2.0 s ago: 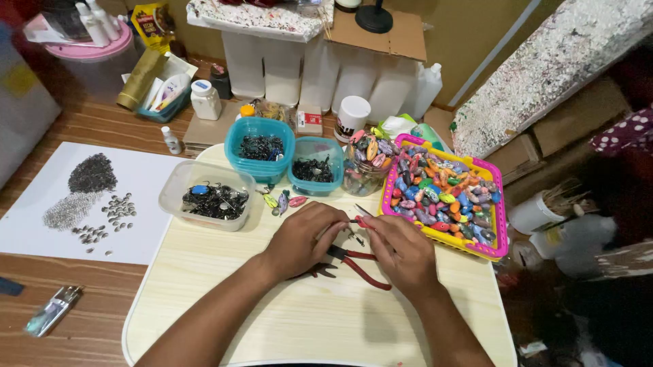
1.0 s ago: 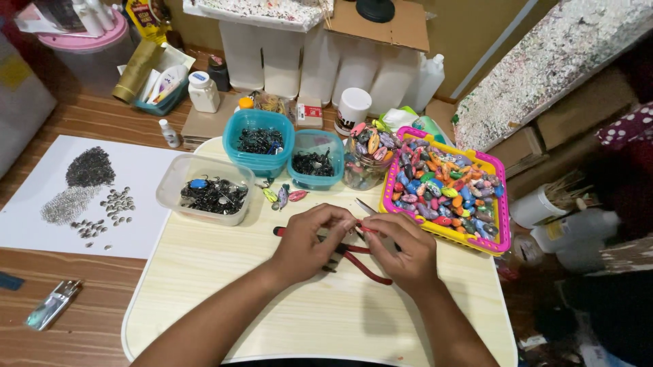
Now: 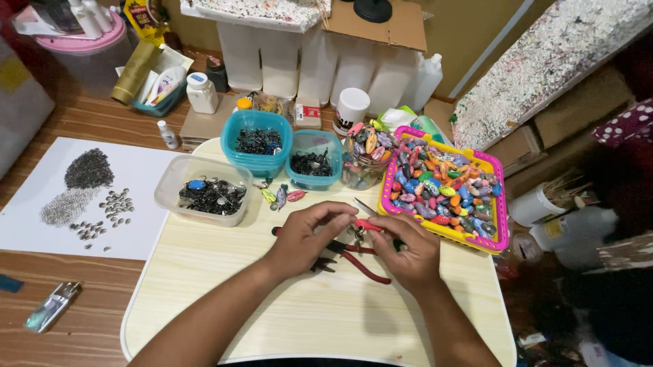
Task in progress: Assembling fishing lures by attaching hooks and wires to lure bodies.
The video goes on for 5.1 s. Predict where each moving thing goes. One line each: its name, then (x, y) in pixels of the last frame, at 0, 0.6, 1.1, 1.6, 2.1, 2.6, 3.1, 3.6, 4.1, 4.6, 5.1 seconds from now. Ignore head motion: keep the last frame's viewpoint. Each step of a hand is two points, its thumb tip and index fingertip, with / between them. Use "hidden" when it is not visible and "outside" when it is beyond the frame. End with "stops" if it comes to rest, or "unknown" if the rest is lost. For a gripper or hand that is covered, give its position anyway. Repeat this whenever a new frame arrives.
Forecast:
pink fishing lure body: (367, 225) (363, 224) (365, 222) (361, 222) (358, 235) (353, 240) (351, 243) (355, 239) hidden hidden hidden
left hand: (347, 221)/(356, 216) (348, 227)/(352, 221) (345, 225)/(349, 221) (347, 226)/(350, 222) (347, 236)/(354, 216) (353, 242)/(357, 228) (353, 238)/(357, 229) (355, 247)/(356, 233) (353, 240)/(353, 234) (352, 240)/(352, 241) (344, 245)/(353, 244)
right hand: (370, 231)/(370, 219) (379, 233)/(376, 221) (389, 225)/(389, 222) (385, 226)/(386, 218) (368, 232)/(365, 225) (365, 234)/(364, 231) (363, 236)/(361, 230) (364, 237)/(364, 232) stops

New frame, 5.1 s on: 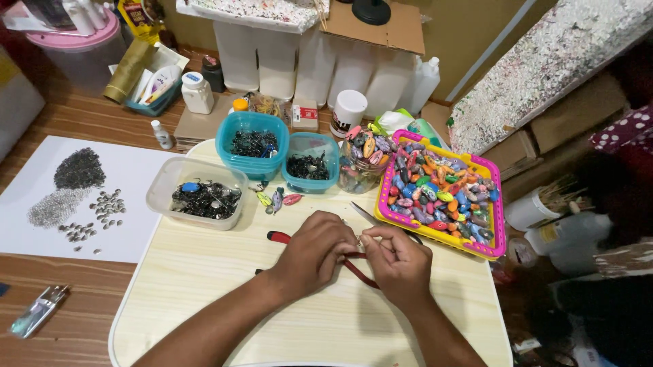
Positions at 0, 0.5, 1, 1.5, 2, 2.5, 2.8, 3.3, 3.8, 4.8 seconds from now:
pink fishing lure body: hidden (348, 230) (333, 210) (345, 221) (355, 222) (355, 225) (354, 226) (352, 230) (351, 233) (347, 243)
left hand: (343, 249)/(352, 247) (347, 239)/(338, 227) (326, 205)/(315, 198) (345, 225)/(335, 215) (352, 244)/(343, 234) (346, 242)/(336, 232) (348, 241)/(341, 223) (348, 243)/(349, 214) (346, 245)/(351, 219) (345, 233)/(343, 240)
right hand: (367, 243)/(368, 237) (373, 232)/(372, 227) (346, 240)/(346, 236) (354, 239)/(350, 235) (370, 239)/(362, 236) (369, 242)/(365, 237) (367, 242)/(363, 237) (365, 241)/(363, 237) (363, 244)/(360, 243) (356, 256)/(358, 243)

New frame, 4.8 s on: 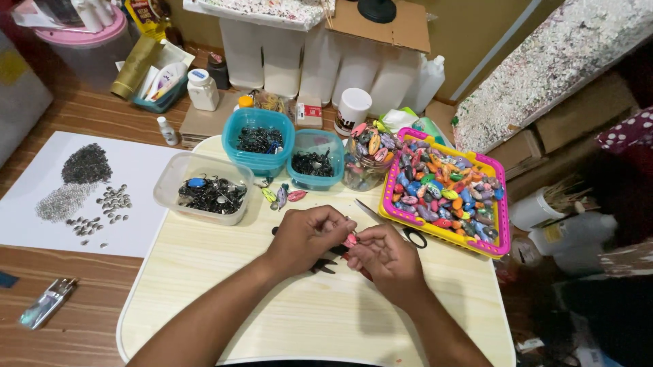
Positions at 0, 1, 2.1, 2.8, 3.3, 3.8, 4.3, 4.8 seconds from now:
pink fishing lure body: (350, 240) (360, 234) (360, 231) (346, 225) (340, 212) (338, 214) (343, 221) (343, 224)
red-handled needle-nose pliers: (342, 252) (342, 252) (342, 252) (342, 252) (383, 270) (372, 235) (366, 251) (358, 246)
left hand: (349, 229)/(346, 236) (355, 241)/(364, 231) (350, 235)/(360, 220) (351, 247)/(351, 215) (345, 234)/(340, 190) (346, 238)/(347, 209) (347, 246)/(352, 221) (344, 246)/(349, 226)
right hand: (358, 253)/(360, 240) (372, 247)/(375, 233) (364, 253)/(375, 241) (369, 288)/(370, 254) (417, 281)/(404, 275) (373, 254)/(363, 245) (366, 255)/(360, 246) (376, 256)/(364, 237)

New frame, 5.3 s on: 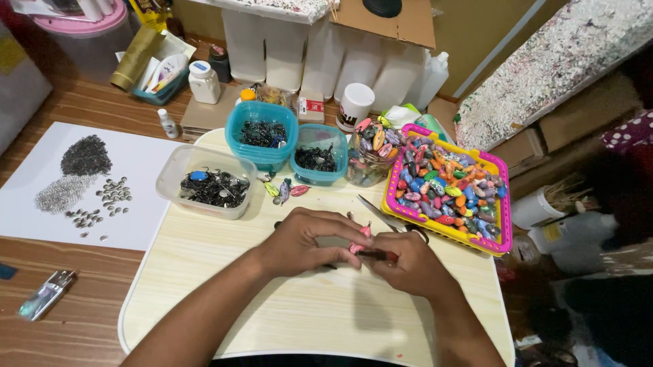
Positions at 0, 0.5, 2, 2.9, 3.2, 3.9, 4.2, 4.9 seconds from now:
pink fishing lure body: (360, 241) (362, 272) (356, 212) (345, 225) (343, 225) (344, 224) (344, 220) (335, 190)
red-handled needle-nose pliers: (384, 256) (377, 270) (404, 238) (383, 246) (381, 247) (381, 247) (381, 244) (371, 232)
left hand: (358, 265)/(365, 246) (358, 296)/(362, 286) (362, 227)/(368, 207) (345, 240)/(348, 227) (346, 243)/(345, 229) (349, 242)/(349, 227) (349, 235)/(348, 224) (338, 215)/(338, 186)
right hand: (371, 266)/(369, 264) (364, 283)/(389, 283) (406, 250)/(387, 227) (386, 258)/(378, 239) (384, 258)/(375, 242) (381, 260)/(379, 246) (378, 248)/(384, 243) (376, 246)/(374, 231)

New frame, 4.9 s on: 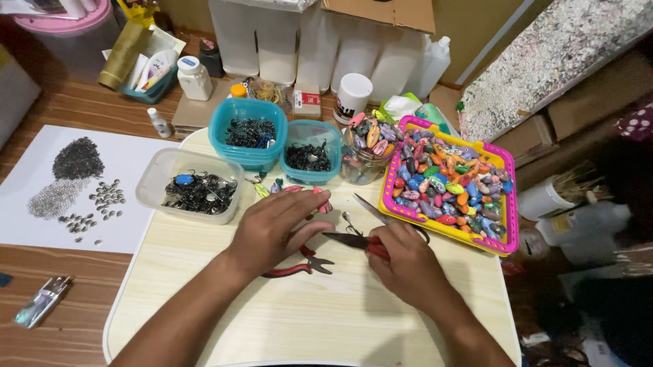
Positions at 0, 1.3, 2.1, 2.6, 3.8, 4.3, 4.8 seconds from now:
pink fishing lure body: (322, 200) (343, 237) (342, 242) (346, 241) (346, 244) (350, 241) (353, 247)
red-handled needle-nose pliers: (364, 243) (345, 265) stops
left hand: (326, 227)/(324, 196) (336, 250)/(345, 236) (340, 253)/(346, 238) (340, 250)/(351, 234) (340, 256)/(351, 236) (335, 247)/(343, 227) (339, 254)/(344, 237)
right hand: (371, 256)/(369, 240) (357, 245)/(356, 224) (361, 250)/(357, 235) (359, 250)/(358, 237) (359, 263)/(362, 243) (353, 266)/(367, 248) (357, 266)/(373, 248)

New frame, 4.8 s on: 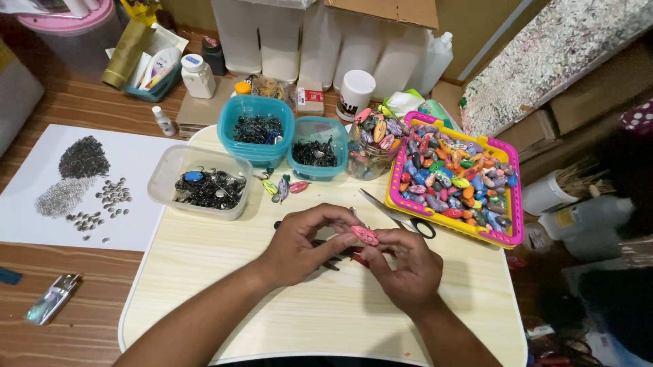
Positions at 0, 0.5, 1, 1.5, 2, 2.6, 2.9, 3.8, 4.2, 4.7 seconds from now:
pink fishing lure body: (364, 236) (365, 235) (364, 234) (365, 233) (364, 231) (362, 229) (361, 227) (358, 224) (346, 218) (345, 217)
left hand: (352, 243)/(356, 226) (352, 242)/(353, 228) (352, 238)/(354, 227) (354, 239)/(356, 226) (351, 236)/(355, 222) (351, 239)/(358, 214) (348, 233)/(360, 212) (351, 240)/(358, 209) (352, 243)/(345, 193) (350, 241)/(345, 192)
right hand: (368, 254)/(384, 237) (364, 256)/(375, 224) (366, 251)/(375, 236) (366, 250)/(377, 231) (362, 246)/(371, 227) (366, 250)/(376, 232) (359, 251)/(372, 241) (359, 248)/(371, 235) (351, 250)/(354, 237) (361, 274)/(365, 240)

